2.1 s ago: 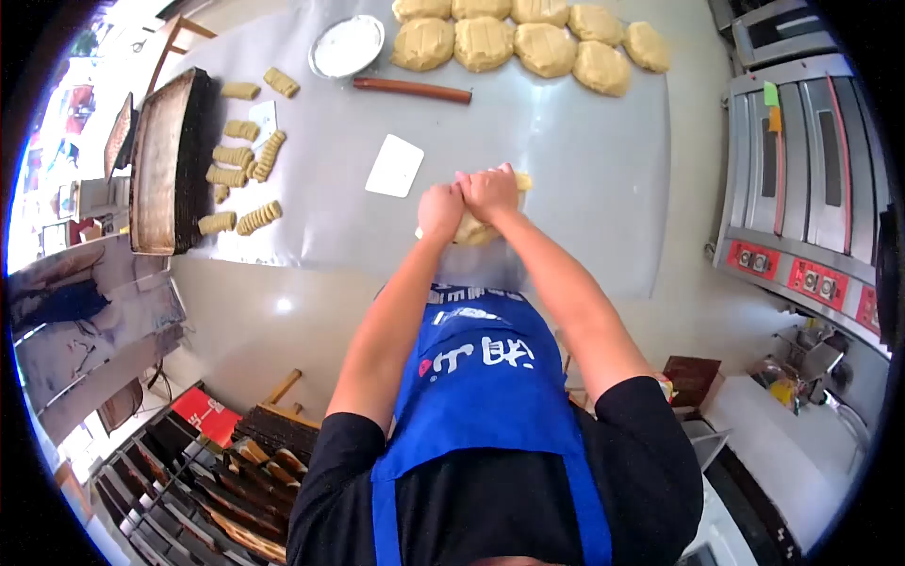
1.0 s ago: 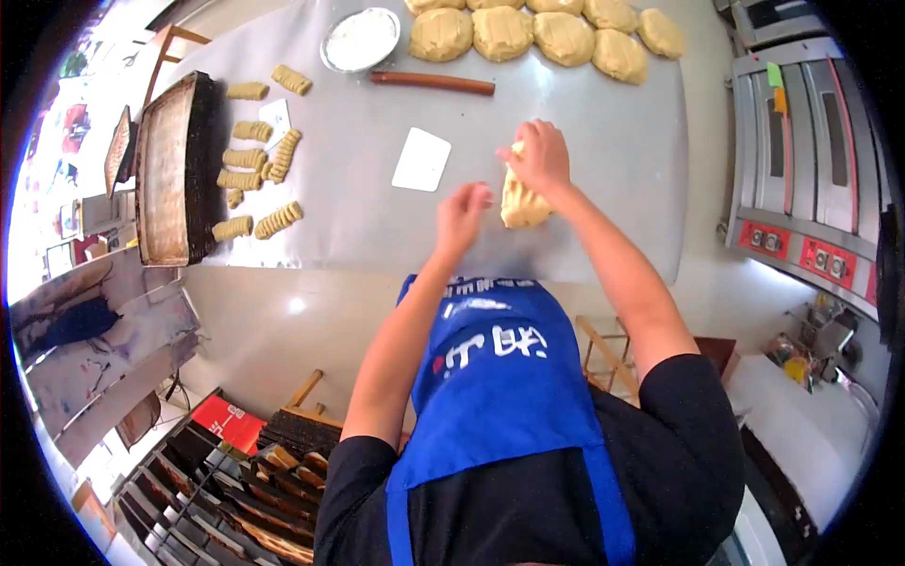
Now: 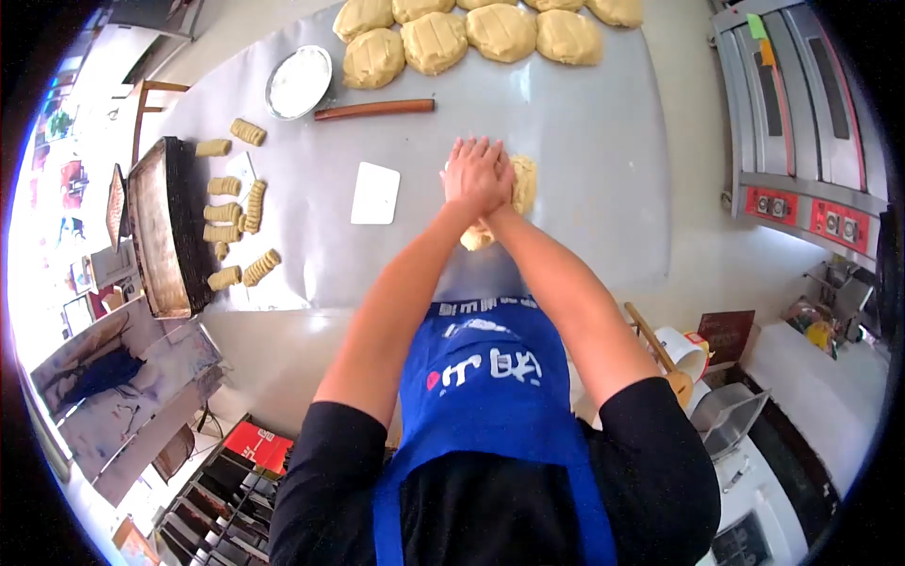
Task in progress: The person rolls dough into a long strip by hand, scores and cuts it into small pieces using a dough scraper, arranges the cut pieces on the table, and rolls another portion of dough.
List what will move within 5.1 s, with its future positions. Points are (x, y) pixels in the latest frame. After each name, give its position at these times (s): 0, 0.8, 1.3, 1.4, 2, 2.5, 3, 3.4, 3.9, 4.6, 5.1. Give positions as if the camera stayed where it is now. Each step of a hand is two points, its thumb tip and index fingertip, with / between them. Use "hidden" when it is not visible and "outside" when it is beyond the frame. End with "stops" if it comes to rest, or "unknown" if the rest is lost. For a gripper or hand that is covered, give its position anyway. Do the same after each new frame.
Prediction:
yellow dough portion: (502, 201) (497, 220) (503, 209) (504, 218) (490, 199) (497, 226) (486, 214) (483, 235) (479, 224) (476, 252) (431, 214)
left hand: (509, 167)/(499, 141) (484, 190)/(480, 198) (483, 232)/(478, 202) (492, 255)/(488, 228) (473, 157)/(472, 167) (471, 193)/(471, 201) (476, 188)/(474, 194) (446, 204)/(451, 201) (476, 193)/(470, 203) (384, 244)/(363, 217) (384, 243)/(364, 214)
right hand: (443, 174)/(452, 143) (499, 203)/(504, 204) (493, 233)/(504, 198) (506, 258)/(514, 222) (488, 157)/(496, 169) (521, 200)/(521, 187) (488, 179)/(495, 190) (511, 222)/(517, 195) (480, 188)/(490, 194) (450, 289)/(442, 257) (403, 242)/(394, 202)

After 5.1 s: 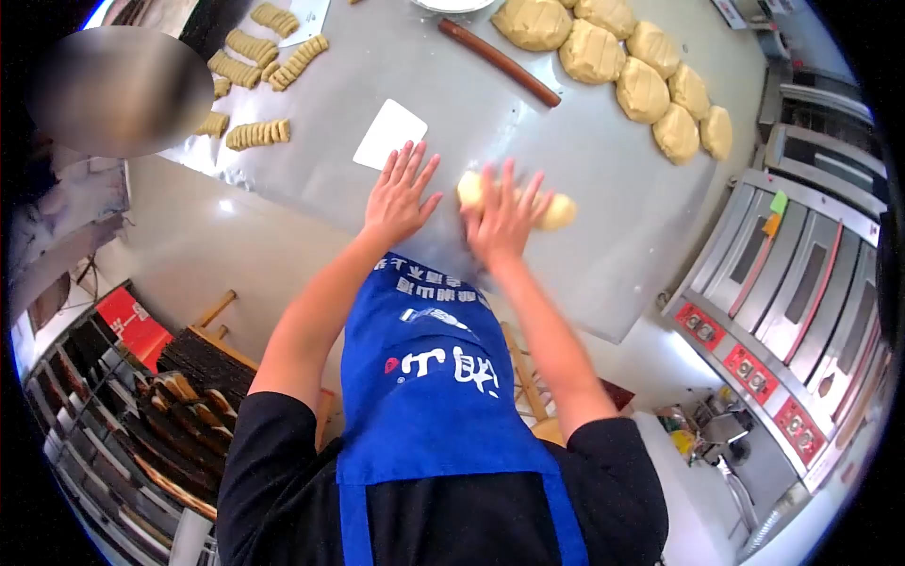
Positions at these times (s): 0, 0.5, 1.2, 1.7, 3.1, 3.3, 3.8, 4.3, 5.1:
yellow dough portion: (516, 201) (533, 147) (499, 216) (519, 166) (494, 232) (517, 187) (498, 238) (522, 180) (498, 231)
left hand: (440, 192)/(439, 153) (437, 194)/(434, 156) (504, 229)/(507, 201) (549, 124)/(546, 83) (473, 260)/(483, 228) (517, 165)/(523, 129) (488, 278)/(495, 244) (562, 163)/(556, 120) (402, 200)/(401, 169)
right hand: (466, 206)/(488, 166) (517, 93)/(559, 71) (517, 226)/(527, 199) (567, 119)/(601, 106) (513, 261)/(534, 231) (560, 178)/(584, 157) (515, 300)/(538, 274) (592, 181)/(625, 166) (565, 296)/(586, 277)

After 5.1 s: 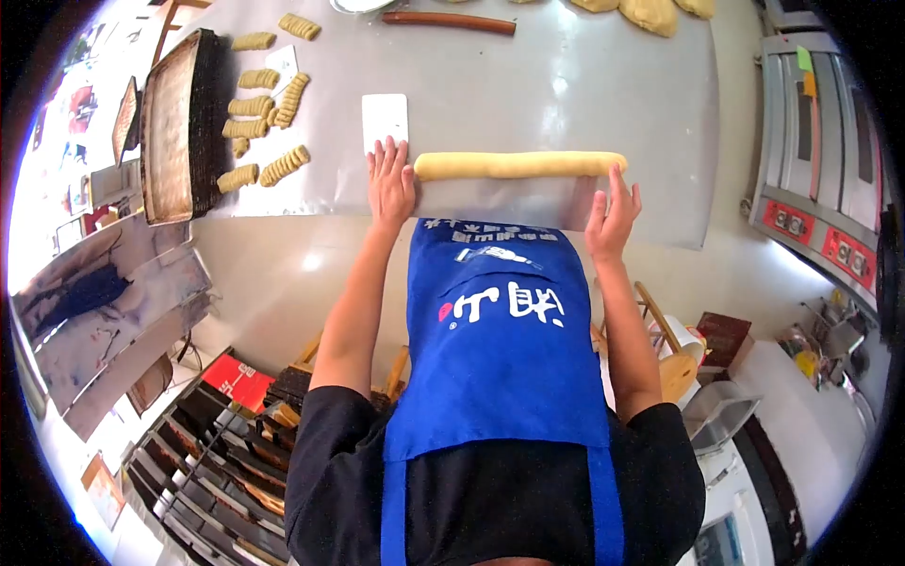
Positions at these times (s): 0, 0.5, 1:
white plastic dough scraper: (385, 123) (356, 67) (356, 67)
left hand: (411, 165)/(401, 140) (409, 98)/(390, 75) (486, 175)/(469, 145)
right hand: (597, 194)/(613, 167) (587, 227)/(603, 207) (495, 193)/(499, 154)

